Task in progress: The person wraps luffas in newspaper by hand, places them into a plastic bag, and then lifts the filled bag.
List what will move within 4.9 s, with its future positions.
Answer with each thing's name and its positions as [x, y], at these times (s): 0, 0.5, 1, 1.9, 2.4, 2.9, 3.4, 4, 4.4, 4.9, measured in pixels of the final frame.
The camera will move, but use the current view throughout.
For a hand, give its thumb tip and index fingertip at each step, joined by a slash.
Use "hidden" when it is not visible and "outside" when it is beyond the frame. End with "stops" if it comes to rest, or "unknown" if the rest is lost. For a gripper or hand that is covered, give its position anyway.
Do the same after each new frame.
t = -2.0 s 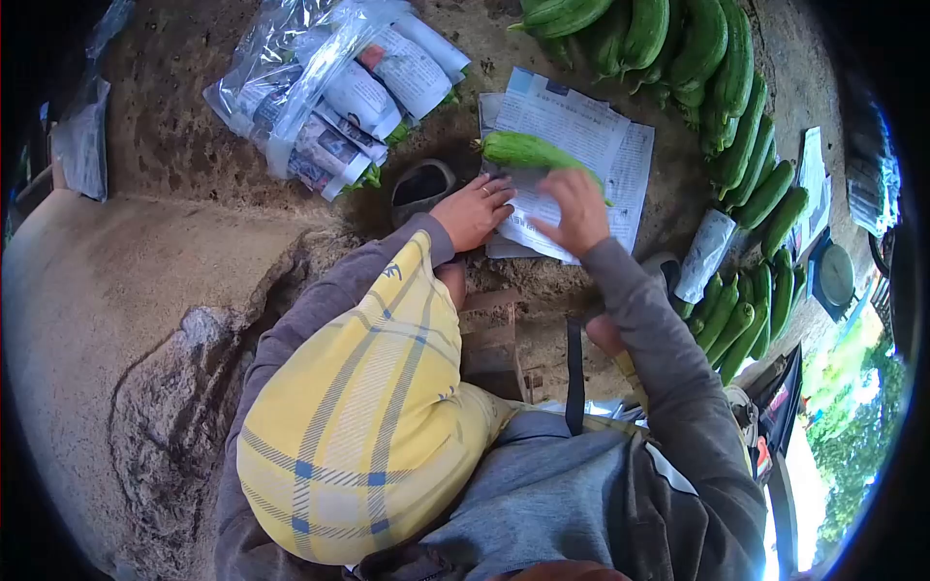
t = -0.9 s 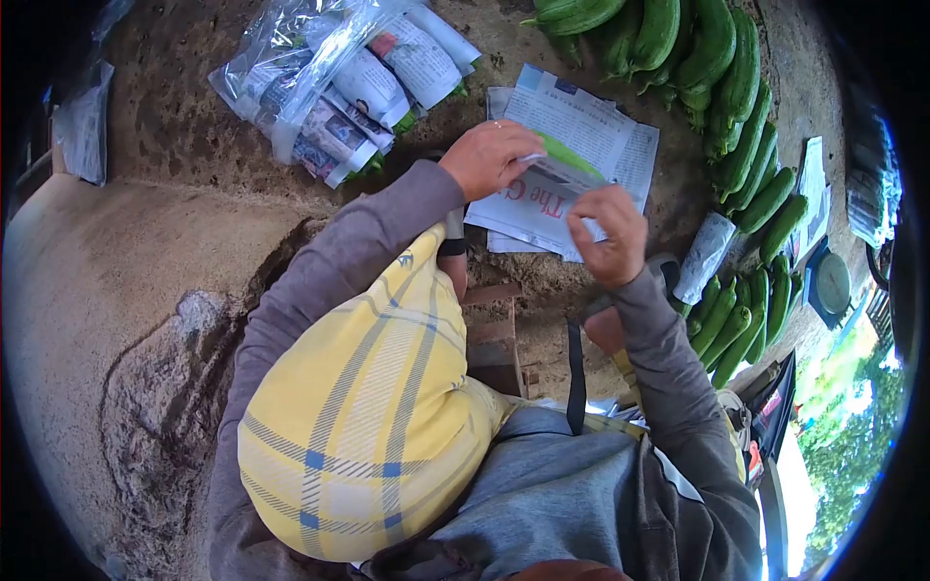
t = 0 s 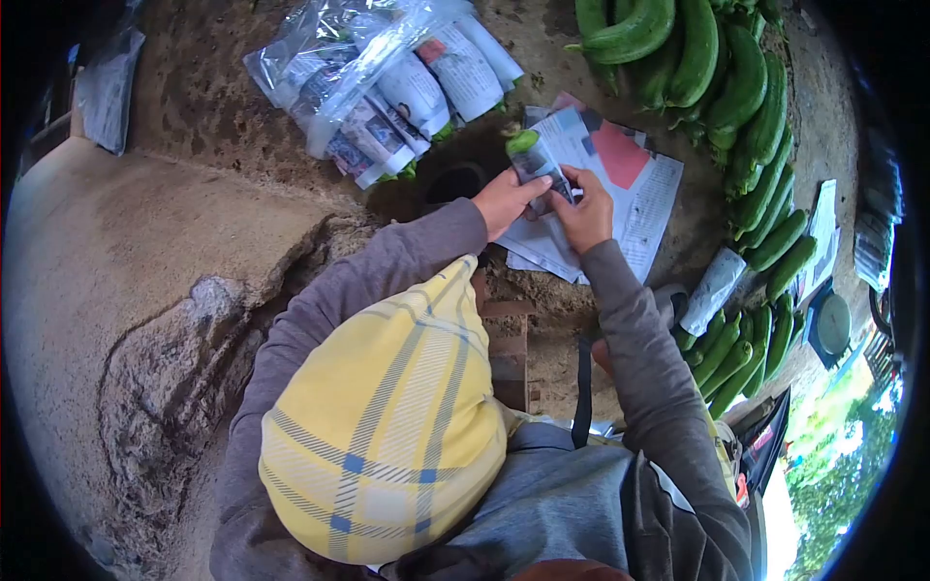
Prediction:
slender light-green luffa: [541, 177] [528, 181] [538, 160] [390, 100] [386, 97] stops
newspaper sheet with dense text: [555, 167] [543, 176] [536, 166] [393, 104] [390, 102] stops
smooth green luffa: [696, 51] [696, 51] [696, 51] [696, 51] [696, 51] [696, 38] [586, 152] [565, 180] [565, 180] [556, 175]
newspaper sheet with red print: [607, 171] [607, 171] [607, 171] [607, 171] [607, 171] [584, 178] [580, 187] [584, 172] stops
left hand: [548, 181]/[552, 178] [543, 163]/[546, 143] [548, 129]/[546, 118] [338, 67]/[338, 32] [420, 127]/[425, 88] [503, 256]/[546, 224] [522, 229]/[550, 214] [524, 228]/[542, 214] [521, 243]/[537, 223] [526, 237]/[536, 229]
right hand: [549, 195]/[561, 169] [578, 182]/[586, 161] [526, 203]/[530, 170] [406, 143]/[432, 100] [498, 76]/[509, 52] [678, 43]/[720, 32] [603, 192]/[617, 148] [539, 258]/[545, 232] [552, 254]/[554, 247] [576, 207]/[582, 175]

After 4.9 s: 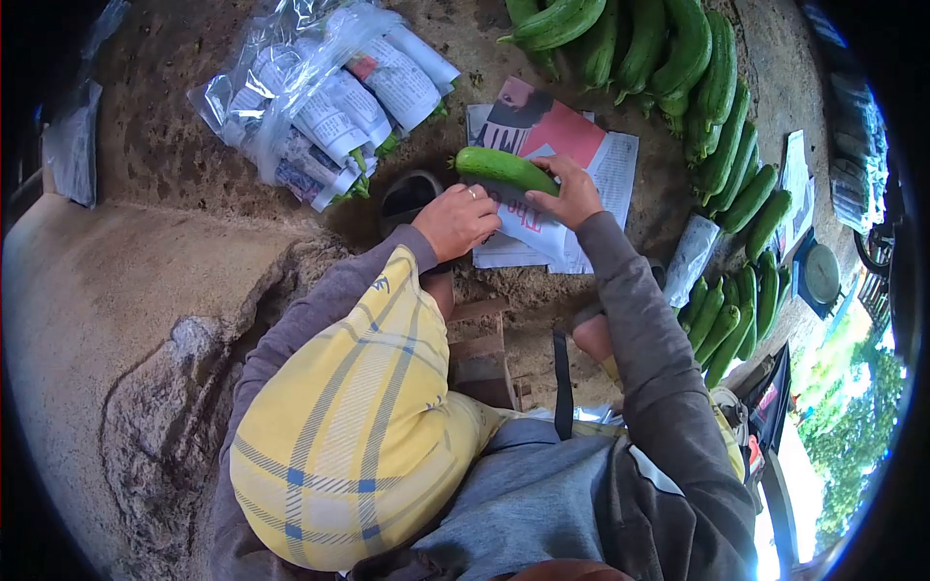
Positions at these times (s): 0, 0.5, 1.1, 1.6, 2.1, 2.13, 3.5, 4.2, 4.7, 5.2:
smooth green luffa: [507, 168] [538, 187] [505, 164] [469, 179] [466, 170] [463, 167] hidden hidden hidden hidden
newspaper sheet with red print: [533, 163] [547, 165] [526, 149] [484, 164] [468, 172] [464, 169] hidden hidden hidden hidden
thick curved luffa: [568, 17] [568, 17] [568, 17] [568, 17] [568, 17] [568, 17] [568, 17] outside [717, 85] outside
newspaper sheet with building photo: hidden hidden hidden hidden [519, 167] [519, 167] [519, 167] [532, 182] stops
left hand: [484, 235]/[492, 225] [507, 189]/[518, 176] [509, 192]/[515, 185] [481, 181]/[483, 169] [475, 164]/[474, 151] [472, 160]/[472, 148] [386, 97]/[401, 67] [474, 250]/[503, 222] stops
right hand: [532, 197]/[533, 165] [507, 241]/[513, 223] [512, 186]/[525, 157] [478, 198]/[485, 169] [500, 182]/[494, 155] [493, 185]/[488, 154] [445, 63]/[462, 40] outside [721, 81]/[710, 65] outside

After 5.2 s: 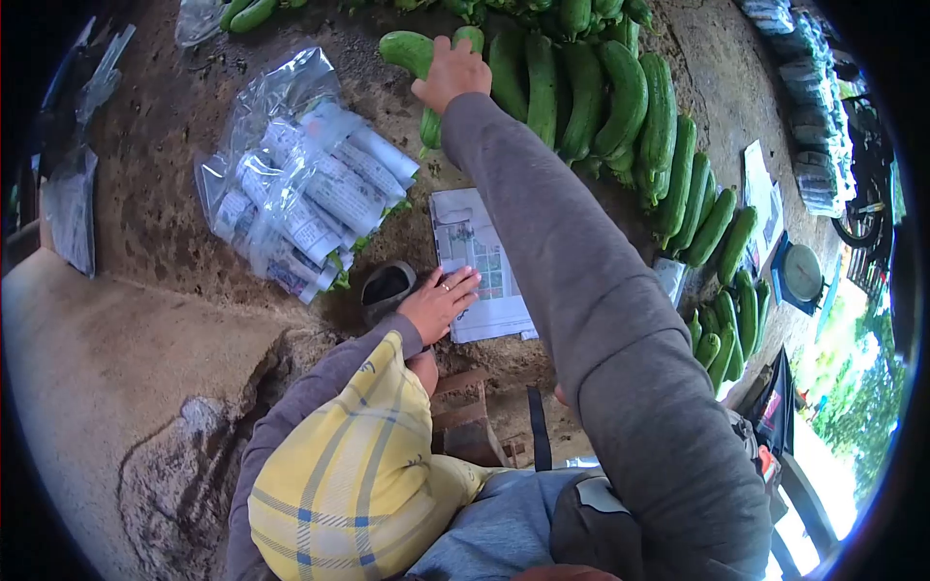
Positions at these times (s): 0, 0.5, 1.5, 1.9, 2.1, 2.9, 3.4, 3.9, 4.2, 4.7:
thick curved luffa: [432, 70] [430, 143] stops
straight green luffa: [541, 90] [529, 89] [482, 251] [483, 239] [479, 259] [478, 273] [478, 274] [483, 267] [487, 253] [440, 280]
newspaper sheet with building photo: [480, 263] [480, 263] [491, 257] [496, 256] [495, 260] [484, 256] [484, 256] [485, 248] [486, 235] [446, 273]
left hand: [447, 328]/[474, 294] [445, 341]/[478, 305] [457, 309]/[473, 291] [456, 310]/[469, 297] [450, 313]/[467, 300] [466, 334]/[471, 297] [459, 296]/[465, 287] [450, 251]/[450, 244] [436, 267]/[430, 270] [455, 269]/[460, 257]
right hand: [416, 79]/[444, 44] [521, 102]/[554, 66] [494, 287]/[493, 262] [509, 262]/[511, 230] [511, 275]/[506, 241] [505, 317]/[509, 312] [501, 305]/[513, 300] [486, 290]/[483, 272] [488, 272]/[482, 244] [443, 290]/[454, 255]

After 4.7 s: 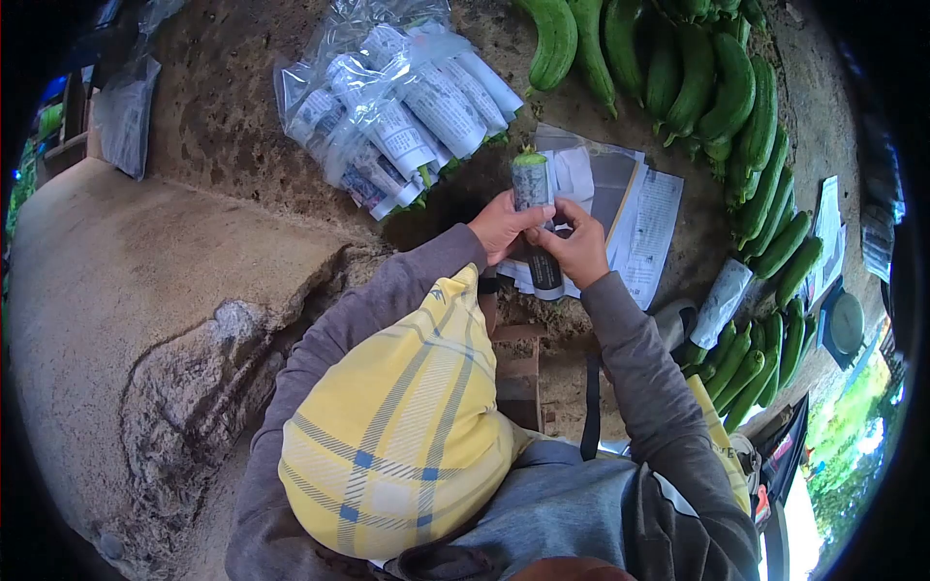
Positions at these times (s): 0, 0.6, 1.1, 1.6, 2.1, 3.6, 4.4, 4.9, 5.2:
straight green luffa: [536, 218] [530, 182] [544, 203] [573, 178] [493, 96] hidden hidden hidden hidden
newspaper sheet with building photo: [543, 212] [530, 185] [546, 206] [573, 182] [496, 99] hidden hidden hidden hidden
large ridged luffa: [757, 123] [757, 123] [757, 123] [757, 123] [757, 123] [755, 125] [579, 190] stops
clear plastic bag: [369, 83] [369, 83] [369, 83] [369, 83] [368, 57] [400, 86] stops
left hand: [549, 211]/[555, 201] [545, 169]/[545, 172] [555, 159]/[557, 146] [552, 127]/[528, 107] [450, 34]/[436, 27] [516, 286]/[557, 247] [532, 258]/[553, 245] [548, 274]/[568, 232] [556, 215]/[568, 199]
right hand: [531, 231]/[548, 199] [529, 218]/[554, 183] [543, 222]/[556, 191] [560, 207]/[573, 179] [513, 136]/[529, 96] [757, 107]/[768, 120] [596, 224]/[605, 178] [584, 277]/[585, 264] [624, 216]/[618, 217]

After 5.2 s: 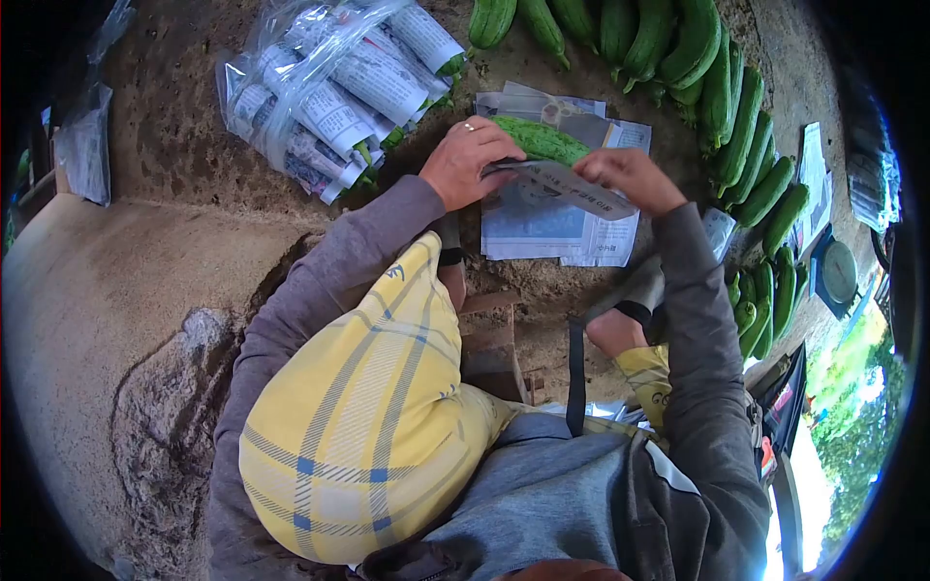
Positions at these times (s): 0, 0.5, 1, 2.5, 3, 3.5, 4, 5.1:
large ridged luffa: [541, 144] [531, 149] [528, 198] [537, 212] [534, 208] [536, 208] [540, 196] [541, 157]
newspaper sheet with dark gray advert: [552, 157] [541, 175] [542, 155] [538, 166] [540, 168] [540, 166] [536, 162] [536, 137]
left hand: [509, 175]/[520, 156] [484, 242]/[493, 234] [485, 219]/[488, 210] [497, 233]/[511, 211] [500, 214]/[517, 197] [501, 217]/[518, 202] [502, 226]/[519, 196] [491, 175]/[489, 172]
right hand: [585, 169]/[579, 171] [554, 186]/[558, 136] [549, 218]/[550, 176] [531, 254]/[529, 242] [533, 263]/[518, 245] [532, 260]/[528, 252] [558, 213]/[555, 208] [530, 188]/[518, 149]

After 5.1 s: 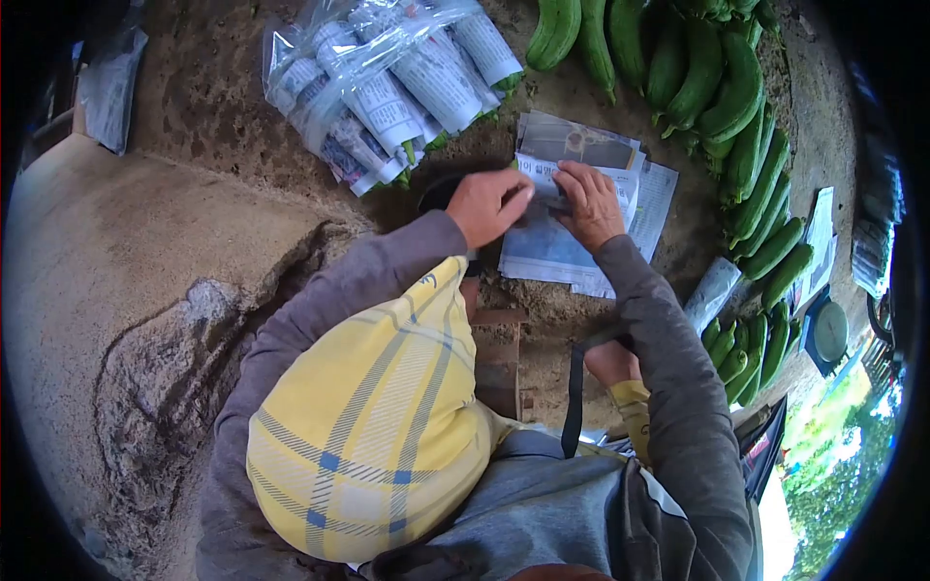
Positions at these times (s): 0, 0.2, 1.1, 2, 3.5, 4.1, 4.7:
large ridged luffa: [574, 186] [567, 176] [549, 123] [492, 65] [481, 71] [473, 64] [473, 64]
newspaper sheet with dark gray advert: [575, 167] [570, 162] [551, 128] [494, 67] [483, 73] [477, 68] [477, 68]
clear plastic bag: [357, 58] [357, 58] [357, 58] [354, 19] [369, 31] [379, 31] [379, 31]
left hand: [529, 197]/[526, 193] [543, 219]/[545, 218] [563, 105]/[563, 100] outside [445, 32]/[447, 22] [472, 81]/[482, 67] [500, 251]/[532, 225]
right hand: [558, 214]/[556, 175] [555, 205]/[560, 159] [537, 173]/[579, 119] [486, 87]/[510, 49] [474, 94]/[501, 53] [509, 57]/[543, 23] [719, 85]/[767, 90]

